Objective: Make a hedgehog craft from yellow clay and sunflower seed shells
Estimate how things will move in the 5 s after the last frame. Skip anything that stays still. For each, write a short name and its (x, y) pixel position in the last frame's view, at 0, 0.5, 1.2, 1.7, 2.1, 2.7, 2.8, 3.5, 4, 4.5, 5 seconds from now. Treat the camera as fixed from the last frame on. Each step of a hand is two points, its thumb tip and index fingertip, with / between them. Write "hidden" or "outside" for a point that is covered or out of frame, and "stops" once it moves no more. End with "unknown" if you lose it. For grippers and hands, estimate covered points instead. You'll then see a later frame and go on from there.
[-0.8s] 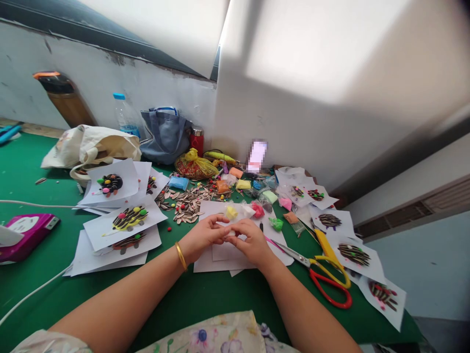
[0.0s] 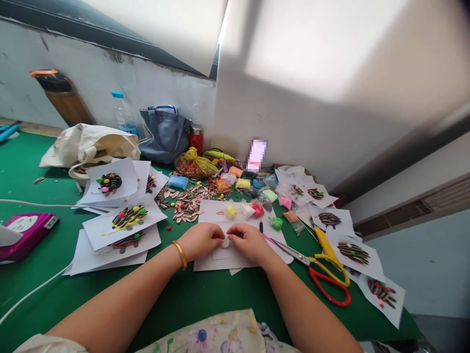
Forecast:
right hand: (230, 236)/(226, 235) (230, 236)/(227, 238) (235, 244)/(226, 239) stops

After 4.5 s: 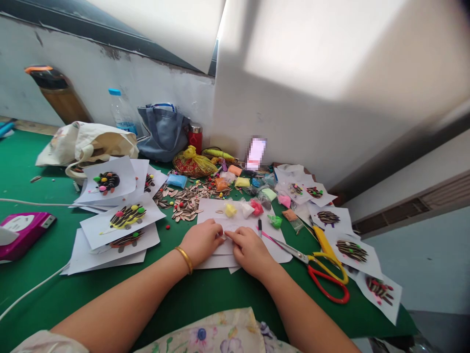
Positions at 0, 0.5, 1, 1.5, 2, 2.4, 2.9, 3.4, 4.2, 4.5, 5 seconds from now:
left hand: (222, 239)/(220, 237) (221, 241)/(217, 238) (222, 240)/(217, 240) (218, 240)/(216, 237) (225, 239)/(218, 237) (224, 236)/(219, 235) (220, 235)/(219, 236) (218, 235)/(219, 237) stops

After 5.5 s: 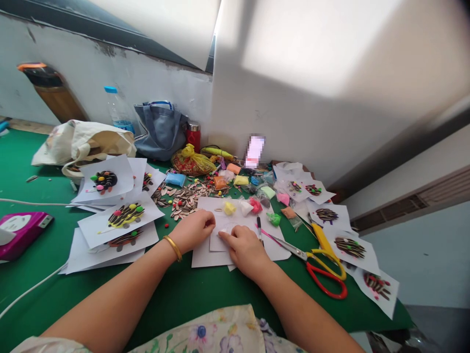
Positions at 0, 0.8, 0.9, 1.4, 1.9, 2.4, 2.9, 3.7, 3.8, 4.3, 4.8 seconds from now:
white clay lump in plastic wrap: (246, 207) (246, 207) (246, 207) (246, 207) (246, 207) (246, 207) (246, 207) (241, 206) (243, 205) (227, 216) (244, 206)
left hand: (211, 225)/(212, 229) (213, 221)/(214, 222) (213, 222)/(217, 220) (219, 223)/(222, 224) (218, 222)/(222, 218) (218, 220)/(221, 215) (217, 215)/(218, 212) (218, 215)/(216, 214) (218, 214)/(216, 213) (217, 214)/(219, 214) (219, 220)/(223, 217)
right hand: (234, 246)/(220, 233) (234, 245)/(220, 233) (233, 246)/(220, 235) (232, 247)/(216, 236) (232, 247)/(216, 233) (233, 239)/(221, 227) (250, 208)/(245, 196) (244, 209)/(245, 203) (245, 208)/(246, 201) (229, 223)/(225, 212) (243, 210)/(244, 203)

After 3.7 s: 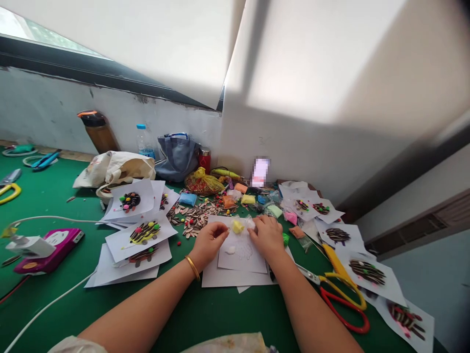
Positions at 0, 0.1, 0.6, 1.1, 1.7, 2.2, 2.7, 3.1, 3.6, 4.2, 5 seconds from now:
white clay lump in plastic wrap: (250, 225) (252, 223) (237, 233) (253, 224) stops
small white paper with drawn outline: (243, 252) (243, 252) (243, 252) (243, 252) (243, 252) (232, 256) (235, 255) stops
left hand: (229, 233)/(227, 232) (229, 232)/(226, 231) (228, 231)/(230, 232) (229, 237)/(233, 235) (221, 252)/(227, 246) (222, 255)/(230, 249) (223, 255)/(230, 250) (223, 255)/(229, 252) (224, 252)/(230, 249) (227, 238)/(229, 233) (231, 233)/(229, 229)
right hand: (253, 227)/(254, 221) (255, 226)/(255, 219) (239, 241)/(236, 230) (253, 228)/(253, 221) (235, 256)/(225, 252) (239, 255)/(228, 252) (247, 262)/(232, 254) (245, 265)/(229, 254) (246, 255)/(237, 249) (239, 231)/(240, 223) (238, 244)/(237, 230)

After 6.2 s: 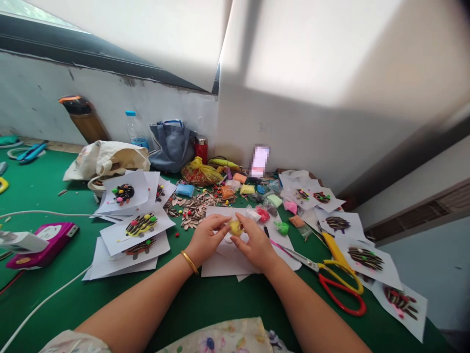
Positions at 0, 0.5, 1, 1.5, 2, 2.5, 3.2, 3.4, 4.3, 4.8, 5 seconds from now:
yellow clay lump: (236, 227) (223, 214) (227, 216) stops
left hand: (230, 227)/(233, 222) (217, 220)/(214, 213) (226, 238)/(230, 236) (231, 259)/(235, 241) (226, 248)/(230, 241) (225, 247)/(232, 239) (225, 243)/(233, 241) (223, 241)/(230, 240) stops
right hand: (234, 235)/(235, 214) (242, 232)/(235, 229) (243, 243)/(235, 239) (244, 244)/(234, 236) (244, 244)/(233, 236) (244, 244)/(233, 235) (244, 245)/(233, 235) (245, 246)/(231, 236) (244, 247)/(230, 238) (244, 249)/(228, 239) (243, 251)/(227, 241)

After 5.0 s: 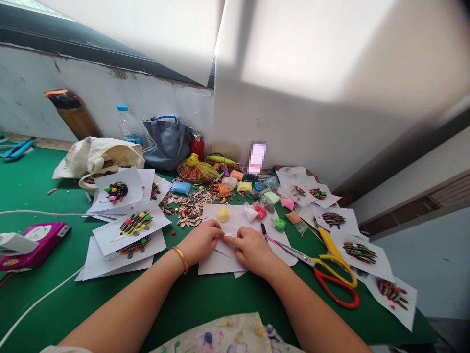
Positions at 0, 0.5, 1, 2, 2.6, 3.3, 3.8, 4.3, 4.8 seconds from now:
left hand: (216, 237)/(226, 238) (215, 237)/(227, 236) (217, 237)/(227, 239) (220, 240)/(229, 240) (224, 243)/(231, 241) (221, 240)/(229, 241) stops
right hand: (240, 248)/(223, 238) (240, 246)/(225, 237) (237, 252)/(222, 240) (244, 248)/(231, 248) (246, 243)/(231, 237) (243, 244)/(229, 237) (238, 245)/(229, 246) (236, 246)/(224, 246) (233, 247)/(223, 246)

